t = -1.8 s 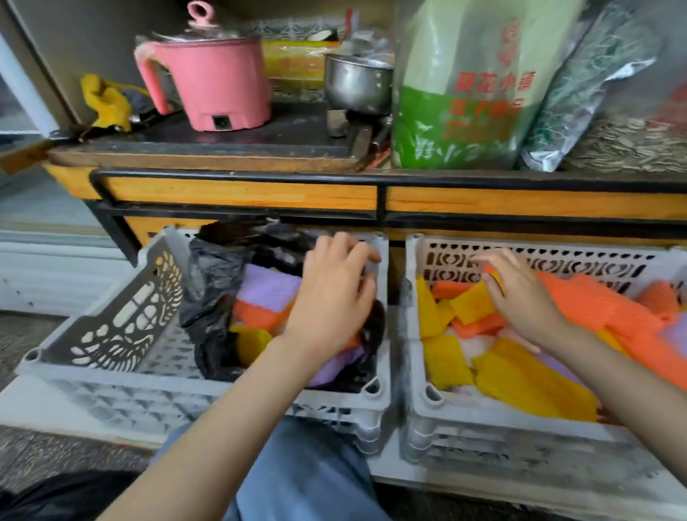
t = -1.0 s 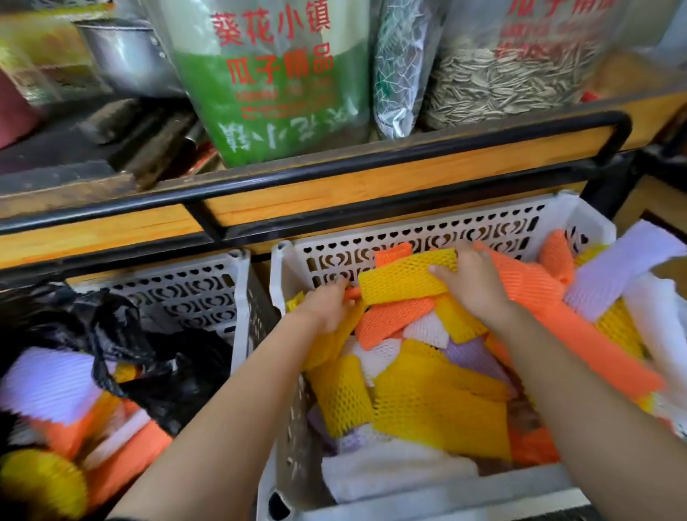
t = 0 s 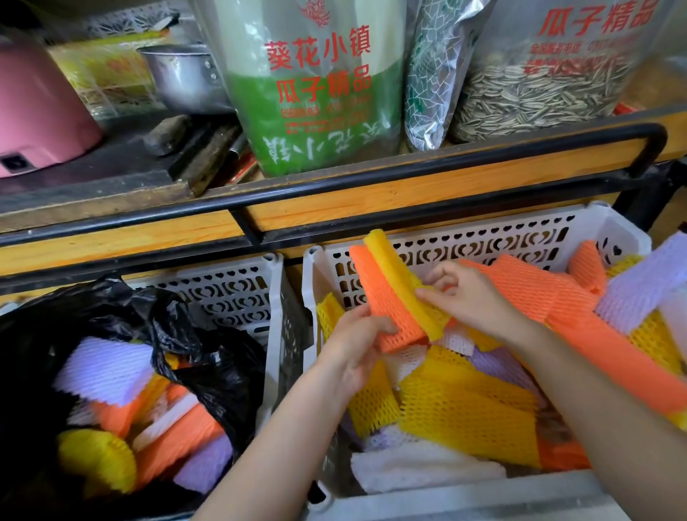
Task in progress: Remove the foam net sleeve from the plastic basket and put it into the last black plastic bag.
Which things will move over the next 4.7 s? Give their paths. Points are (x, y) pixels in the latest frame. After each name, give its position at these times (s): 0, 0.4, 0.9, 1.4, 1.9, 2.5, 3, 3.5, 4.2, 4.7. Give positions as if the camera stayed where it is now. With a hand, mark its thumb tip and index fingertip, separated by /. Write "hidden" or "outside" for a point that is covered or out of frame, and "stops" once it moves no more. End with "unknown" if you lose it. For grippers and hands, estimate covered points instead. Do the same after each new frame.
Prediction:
yellow foam net sleeve: (406, 285) (409, 255) (418, 284) (421, 308) (376, 332) (343, 320) (362, 290) (340, 286) (302, 284) outside
orange foam net sleeve: (381, 301) (369, 283) (395, 311) (384, 294) (343, 299) (310, 300) (339, 278) (324, 283) (292, 283) outside
wide yellow foam net sleeves: (470, 410) (470, 410) (470, 410) (470, 410) (463, 409) (490, 298) (399, 349) (376, 338) (351, 326) (1, 317)
short yellow foam net sleeve: hidden hidden hidden hidden hidden (433, 404) (441, 392) (446, 385) (447, 288) (74, 334)
left hand: (396, 329)/(403, 308) (370, 319)/(374, 304) (395, 304)/(409, 303) (383, 301)/(395, 288) (366, 336)/(348, 312) (330, 327)/(312, 314) (403, 340)/(358, 303) (378, 337)/(335, 305) (347, 319)/(306, 303) outside
right hand: (415, 293)/(423, 286) (416, 275)/(422, 264) (430, 304)/(418, 294) (423, 321)/(417, 296) (452, 447)/(448, 358) (488, 279)/(488, 254) (403, 307)/(396, 303) (441, 409)/(421, 348) (443, 285)/(448, 296) (62, 350)/(75, 327)

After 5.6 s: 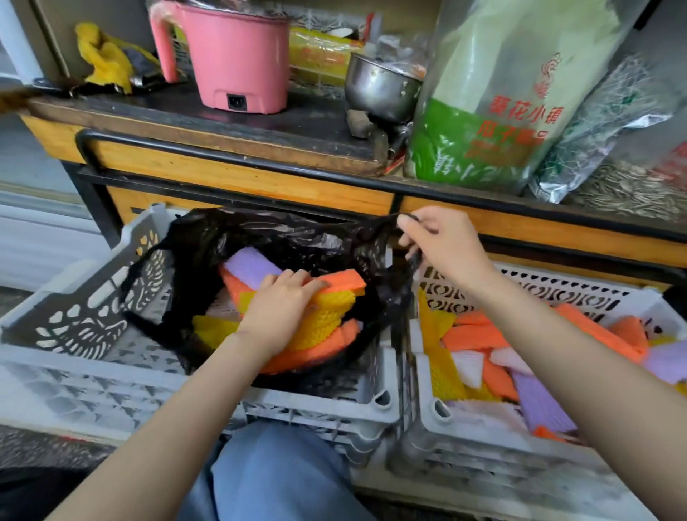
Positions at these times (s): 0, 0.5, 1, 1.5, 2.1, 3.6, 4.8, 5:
black plastic bag: (274, 295) (241, 306) stops
orange foam net sleeve: (327, 285) (298, 294) stops
wide yellow foam net sleeves: (306, 317) (304, 353) stops
bunch of orange foam net sleeves: (569, 331) (569, 331) (560, 327) (556, 326) (587, 304) (558, 283) (220, 198) (307, 234)
bunch of orange, white and purple foam net sleeves: hidden hidden hidden hidden hidden outside (269, 286) (263, 299)
left hand: (319, 295)/(331, 269) (404, 247)/(405, 227) (520, 321)/(521, 288) (511, 299)/(507, 301) (564, 284)/(572, 299) (573, 281)/(541, 255) (231, 220)/(196, 184) (292, 258)/(283, 208)
right hand: (401, 216)/(398, 231) (493, 276)/(496, 258) (568, 345)/(596, 330) (581, 340)/(589, 335) (617, 308)/(595, 307) (643, 322)/(657, 311) (305, 281)/(322, 260) (336, 277)/(342, 236)

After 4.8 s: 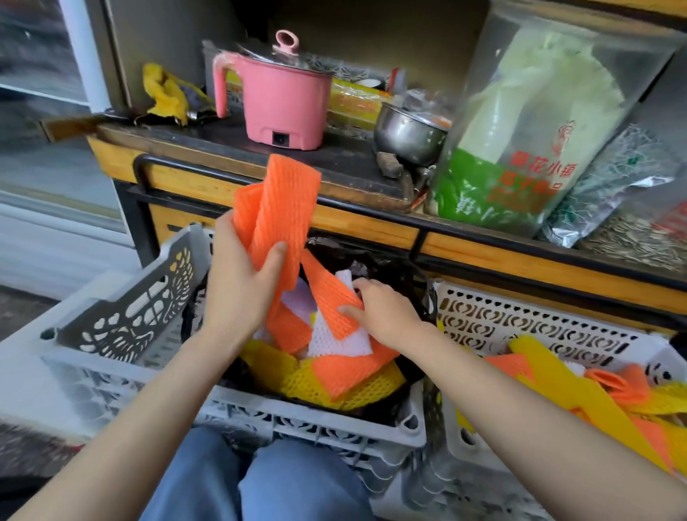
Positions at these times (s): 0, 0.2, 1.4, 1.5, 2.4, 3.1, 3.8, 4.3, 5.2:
black plastic bag: (311, 328) (311, 328) (269, 301) (248, 282) (230, 315) stops
bunch of orange foam net sleeves: (279, 226) (347, 261) (242, 352) stops
bunch of orange, white and purple foam net sleeves: (335, 306) (347, 320) (272, 278) stops
long yellow foam net sleeve: (569, 387) (569, 387) (569, 387) (569, 387) (569, 387) (568, 367) (585, 381) (594, 409) (616, 253)
bunch of orange and yellow foam net sleeves: hidden hidden hidden hidden hidden (519, 384) (520, 392) (511, 356) (527, 262)
left hand: (285, 245)/(256, 212) (333, 283)/(327, 237) (136, 201)/(148, 207) (111, 169)/(127, 171) (322, 236)/(306, 230) (497, 377)/(481, 345) (526, 402)/(512, 382) (524, 358)/(513, 349) (524, 312)/(527, 273)
right hand: (337, 305)/(351, 286) (369, 303)/(376, 266) (295, 195)/(303, 214) (282, 176)/(289, 193) (380, 238)/(379, 217) (542, 390)/(556, 361) (558, 368)/(555, 351) (597, 446)/(597, 414) (520, 288)/(532, 267)

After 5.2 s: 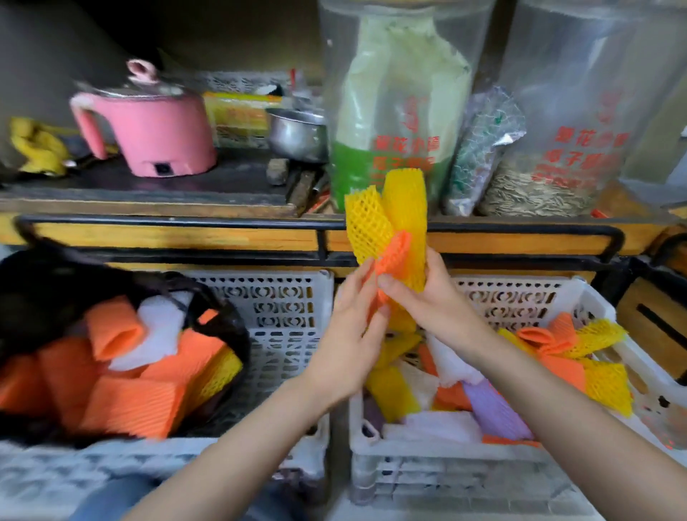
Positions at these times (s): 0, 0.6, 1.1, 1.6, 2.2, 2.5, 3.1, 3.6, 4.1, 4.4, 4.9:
black plastic bag: (118, 344) (163, 356) (160, 338) (205, 332) (249, 328) (215, 340) stops
long yellow foam net sleeve: (406, 231) outside (100, 298) (221, 340) stops
bunch of orange and yellow foam net sleeves: (381, 247) (52, 302) (136, 331) (195, 390) stops
yellow foam net sleeve: (392, 392) (392, 392) (392, 392) (392, 392) (392, 392) (392, 392) (392, 392) (391, 395) (396, 302) (391, 314) (372, 314)
pair of white foam net sleeves: hidden hidden hidden hidden (453, 350) (453, 350) (453, 350) (443, 351) (442, 339) (432, 306) (401, 337)
left hand: (378, 298)/(383, 258) outside outside (25, 317)/(20, 300) (189, 300)/(185, 290) (336, 315)/(335, 300) (404, 377)/(409, 363) (392, 369)/(404, 366) (390, 296)/(380, 295) (389, 298)/(384, 310) (410, 334)/(398, 315)
right hand: (365, 277)/(387, 251) (49, 324)/(80, 268) (133, 362)/(131, 277) (253, 300)/(267, 291) (308, 272)/(307, 262) (398, 301)/(396, 282) (465, 370)/(482, 339) (446, 359)/(474, 331) (439, 341)/(456, 325) (445, 316)/(440, 300) (431, 357)/(427, 327)

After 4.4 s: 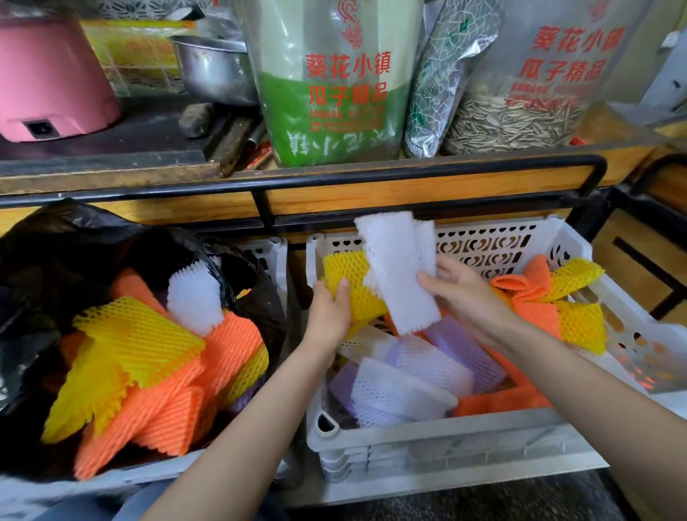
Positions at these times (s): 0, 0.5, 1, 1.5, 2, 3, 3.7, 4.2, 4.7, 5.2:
yellow foam net sleeve: (352, 285) (324, 289) (175, 267) outside hidden hidden hidden outside outside outside
pair of white foam net sleeves: (399, 269) (365, 309) (352, 289) (62, 220) outside outside outside outside outside outside
bunch of white and purple foam net sleeves: (410, 381) (410, 381) (408, 384) (204, 111) outside outside outside outside outside outside
purple foam net sleeve: (64, 351) (64, 351) (64, 351) (64, 351) (64, 351) (64, 351) (73, 335) outside outside (35, 286)
left hand: (349, 265)/(347, 278) (375, 305)/(360, 284) (360, 287)/(330, 256) (21, 229)/outside outside outside outside outside outside outside
right hand: (414, 279)/(408, 261) (400, 328)/(396, 293) (414, 368)/(415, 351) (304, 121)/(333, 99) outside outside (79, 327)/(89, 309) outside outside (59, 227)/(81, 229)

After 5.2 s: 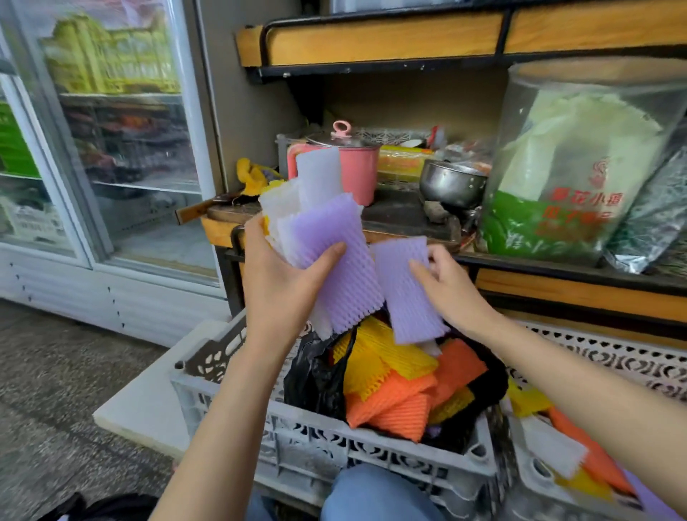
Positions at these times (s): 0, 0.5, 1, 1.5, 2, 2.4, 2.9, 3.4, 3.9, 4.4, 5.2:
black plastic bag: (397, 376) (397, 376) (370, 355) (362, 346) (368, 353) (319, 352) stops
yellow foam net sleeve: (268, 206) (306, 206) (438, 287) (424, 293) (418, 286) stops
pair of white foam net sleeves: (282, 215) (314, 218) (439, 300) (423, 301) (411, 302) (395, 307) stops
bunch of white and purple foam net sleeves: (333, 256) (367, 260) (438, 352) (435, 332) (430, 335) (396, 355) stops
purple foam net sleeve: (408, 290) (430, 322) hidden hidden hidden hidden hidden hidden hidden hidden hidden
small white foam net sleeve: (553, 446) (553, 446) (553, 446) (553, 446) (553, 446) (553, 446) (553, 446) (570, 450) (596, 379) (585, 361) (612, 368)
orange foam net sleeve: hidden hidden hidden hidden hidden (664, 456) (664, 456) (659, 445) (686, 336) (606, 358) (626, 369)
pair of orange and yellow foam net sleeves: hidden hidden hidden hidden hidden hidden outside outside outside (637, 442) (668, 397)
left hand: (341, 244)/(281, 211) (381, 247)/(318, 206) (456, 351)/(434, 291) (437, 336)/(418, 299) (405, 352)/(423, 314) (574, 347)/(590, 334) (582, 433)/(586, 413) (570, 421)/(571, 413) (580, 354)/(571, 355) (605, 365)/(601, 365) (658, 396)/(630, 375)
right hand: (405, 261)/(407, 265) (429, 300)/(429, 271) (506, 272)/(500, 286) (521, 255)/(511, 266) (522, 281)/(518, 279) (659, 352)/(657, 332) outside/(686, 423) (685, 473)/(679, 439) outside (622, 412)/(627, 403) (667, 388)/(660, 371)

